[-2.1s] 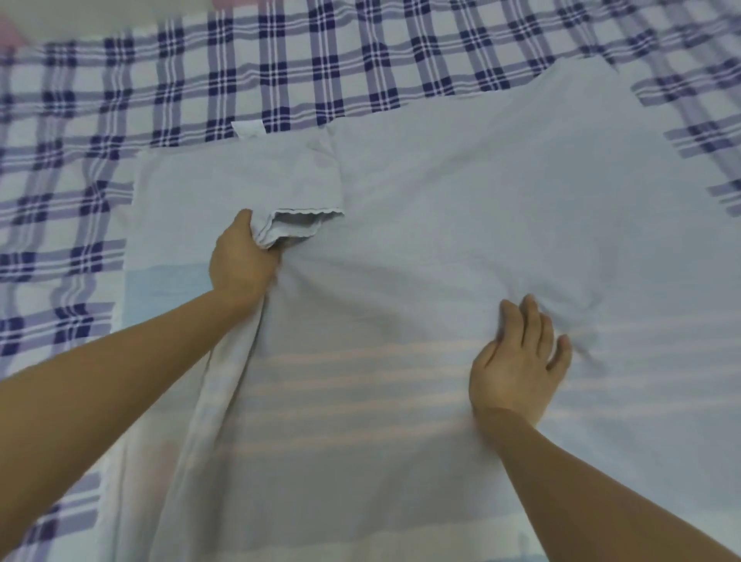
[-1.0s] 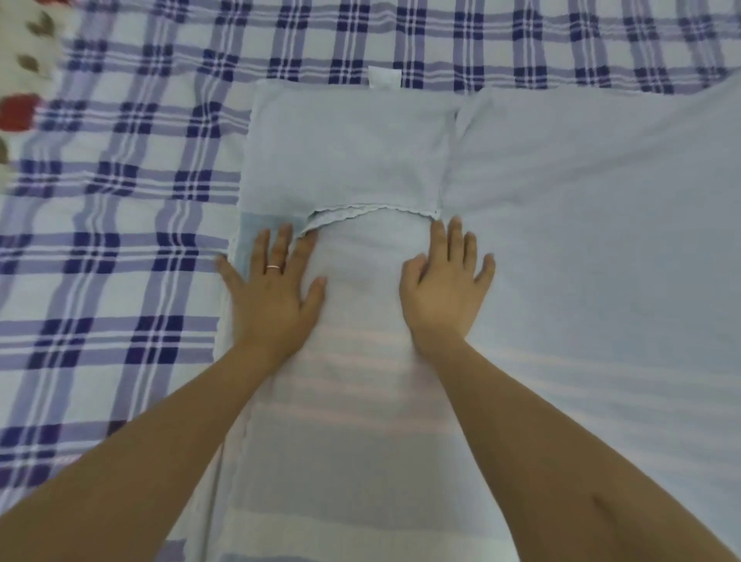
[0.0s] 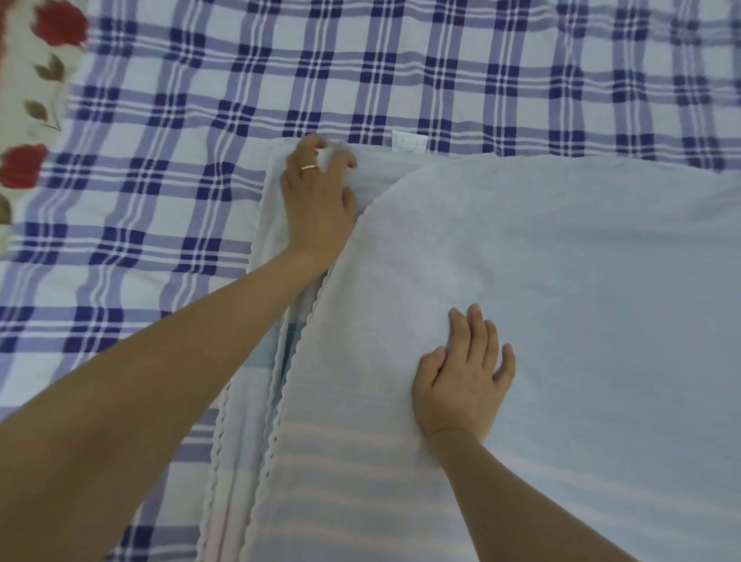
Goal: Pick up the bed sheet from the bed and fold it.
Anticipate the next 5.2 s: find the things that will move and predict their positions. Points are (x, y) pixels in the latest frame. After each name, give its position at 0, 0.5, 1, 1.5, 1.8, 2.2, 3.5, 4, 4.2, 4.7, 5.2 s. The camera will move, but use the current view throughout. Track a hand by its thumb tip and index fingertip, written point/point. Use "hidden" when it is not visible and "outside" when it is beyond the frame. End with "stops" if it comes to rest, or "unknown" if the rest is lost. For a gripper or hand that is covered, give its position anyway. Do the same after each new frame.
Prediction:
light blue striped bed sheet: (498, 400) (499, 389) (489, 386) (488, 383) (493, 395) (493, 395) (470, 375) (494, 369) (495, 373) (487, 377) (482, 401)
left hand: (342, 188)/(346, 157) (280, 154)/(303, 146) (276, 165)/(297, 161) (269, 165)/(289, 159) (233, 252)/(160, 221) (221, 363)/(125, 284) (223, 361)/(125, 278) (221, 357)/(114, 275) (219, 356)/(111, 272) (223, 355)/(123, 272) (227, 358)/(130, 278)
right hand: (445, 350)/(461, 315) (445, 348)/(459, 312) (444, 348)/(456, 312) (439, 352)/(445, 312) (438, 351)/(443, 313) (398, 302)/(394, 278) (282, 161)/(273, 167) (360, 163)/(357, 159) (358, 150)/(362, 148) (352, 154)/(348, 135) (265, 379)/(244, 369)

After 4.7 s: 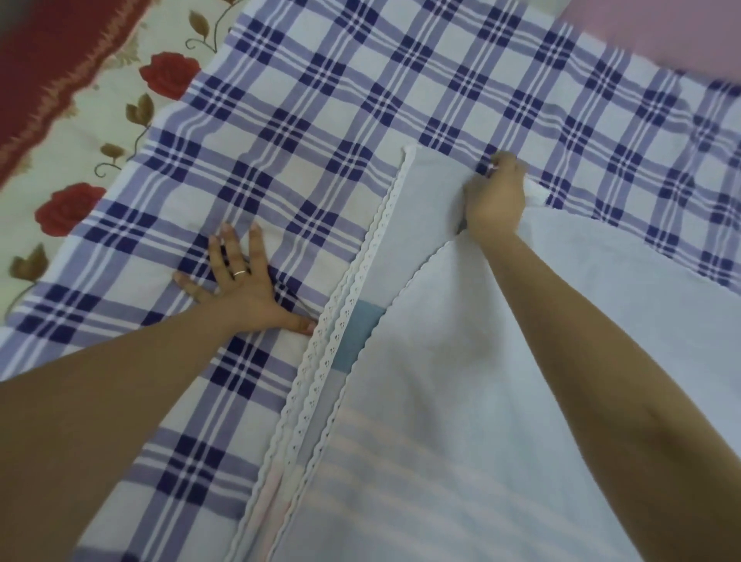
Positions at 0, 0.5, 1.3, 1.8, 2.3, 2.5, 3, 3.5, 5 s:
light blue striped bed sheet: (504, 417) (495, 437) (501, 445) (501, 445) (507, 438) (507, 448) (479, 454) (461, 442) (470, 472)
left hand: (330, 332)/(253, 221) (328, 336)/(253, 227) (322, 336)/(254, 227) (328, 300)/(340, 266) (449, 237)/(436, 241) (449, 239)/(433, 240) (301, 498)/(282, 474) (278, 508)/(267, 498) (251, 502)/(262, 480)
right hand: (484, 185)/(484, 165) (344, 362)/(330, 347) (494, 374)/(517, 344) (489, 374)/(506, 337) (488, 370)/(507, 333) (487, 369)/(506, 332) (490, 372)/(510, 338) (489, 375)/(504, 343) (338, 327)/(324, 343)

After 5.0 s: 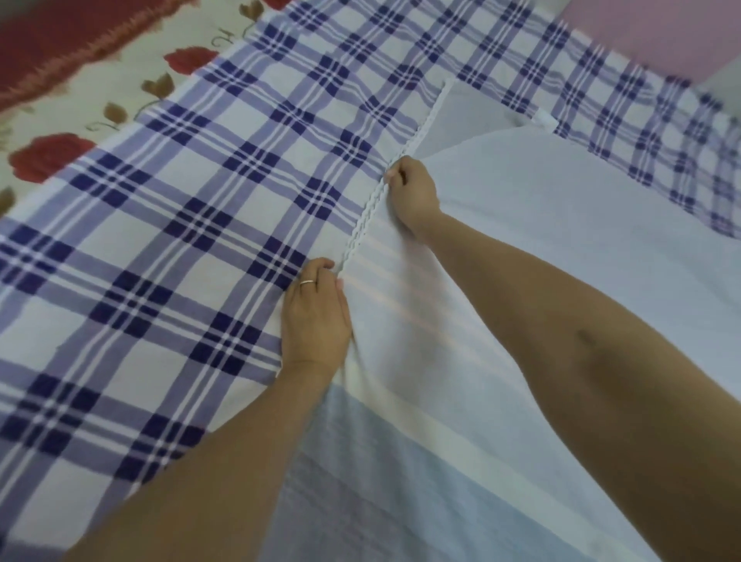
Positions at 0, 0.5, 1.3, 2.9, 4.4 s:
light blue striped bed sheet: (486, 365) (496, 363) (434, 407) outside outside
left hand: (333, 278)/(331, 285) (339, 279)/(332, 280) (353, 437)/(362, 381) outside unknown
right hand: (402, 173)/(391, 181) (409, 305)/(408, 265) (402, 368)/(406, 324) outside unknown

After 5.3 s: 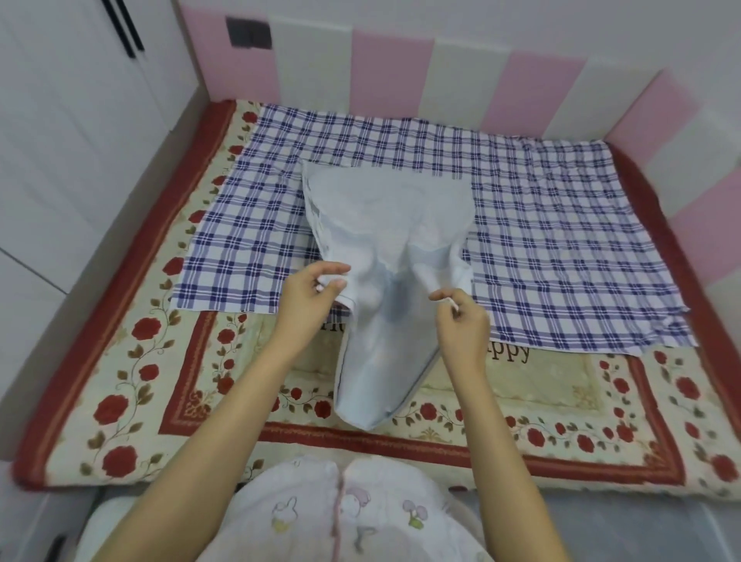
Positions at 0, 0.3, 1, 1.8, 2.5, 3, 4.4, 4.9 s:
light blue striped bed sheet: (391, 272) (390, 281) (400, 301) (402, 312) (393, 318) (386, 327) outside (418, 243)
left hand: (341, 281)/(349, 267) (384, 308)/(389, 286) (370, 336)/(390, 307) (370, 328)/(379, 332) (327, 332)/(325, 324) (267, 379)/(274, 370) outside (269, 156)/(259, 153)
right hand: (445, 306)/(428, 298) (391, 321)/(393, 304) (405, 336)/(399, 318) (398, 345)/(394, 327) (463, 349)/(486, 326) (503, 426)/(506, 412) outside (628, 202)/(628, 204)

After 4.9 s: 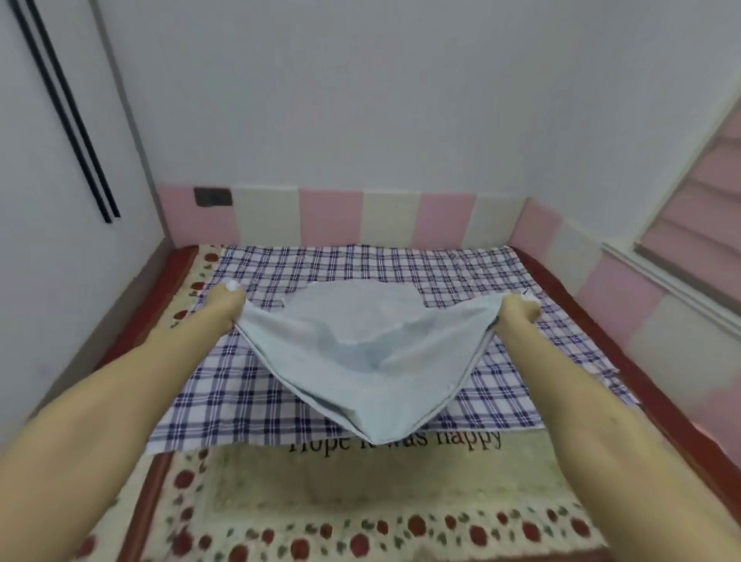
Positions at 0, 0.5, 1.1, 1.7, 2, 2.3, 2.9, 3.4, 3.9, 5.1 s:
light blue striped bed sheet: (368, 348) (344, 425) (366, 456) (364, 493) (367, 371) (375, 215) (386, 329) (369, 485) (374, 485) (377, 466)
left hand: (239, 297)/(230, 295) (195, 413)/(180, 410) (216, 501)/(197, 492) (257, 538)/(254, 545) (274, 262)/(278, 257) (241, 34)/(235, 18) (204, 260)/(200, 260) (226, 485)/(221, 487) (358, 497)/(347, 509) (400, 509)/(406, 499)
right hand: (511, 295)/(510, 297) (499, 436)/(519, 439) (511, 517)/(510, 516) outside (467, 264)/(455, 264) (561, 52)/(559, 38) (593, 255)/(595, 244) (488, 443)/(490, 439) (399, 521)/(412, 557) (415, 507)/(403, 536)

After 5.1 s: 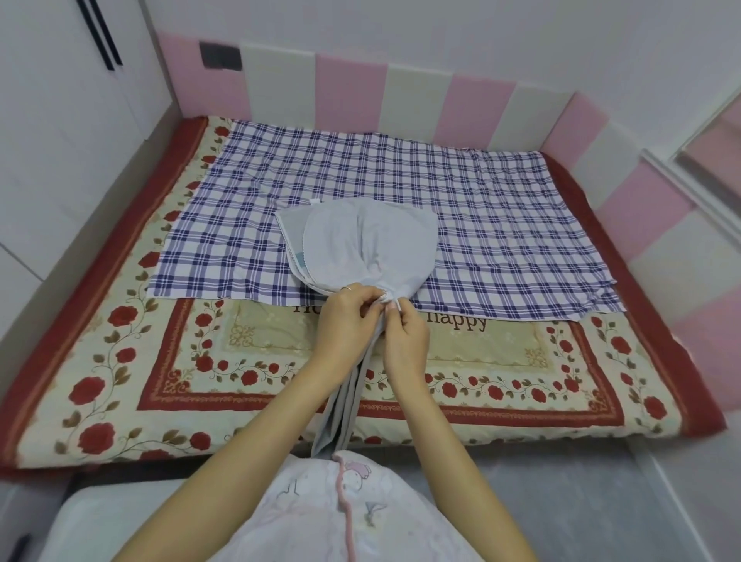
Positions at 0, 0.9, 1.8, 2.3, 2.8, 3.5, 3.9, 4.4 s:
light blue striped bed sheet: (365, 267) (374, 262) (323, 228) (334, 236) (367, 249) (376, 240) (407, 150) outside
left hand: (380, 299)/(386, 294) (386, 305)/(388, 294) (329, 241)/(324, 219) (310, 307)/(306, 305) (359, 341)/(354, 340) (335, 360)/(337, 359) (267, 69)/(293, 55) outside
right hand: (393, 302)/(380, 319) (396, 303)/(382, 307) (342, 223)/(329, 220) (397, 219)/(385, 212) (409, 212)/(401, 209) (414, 156)/(428, 171) (523, 36)/(517, 39) outside

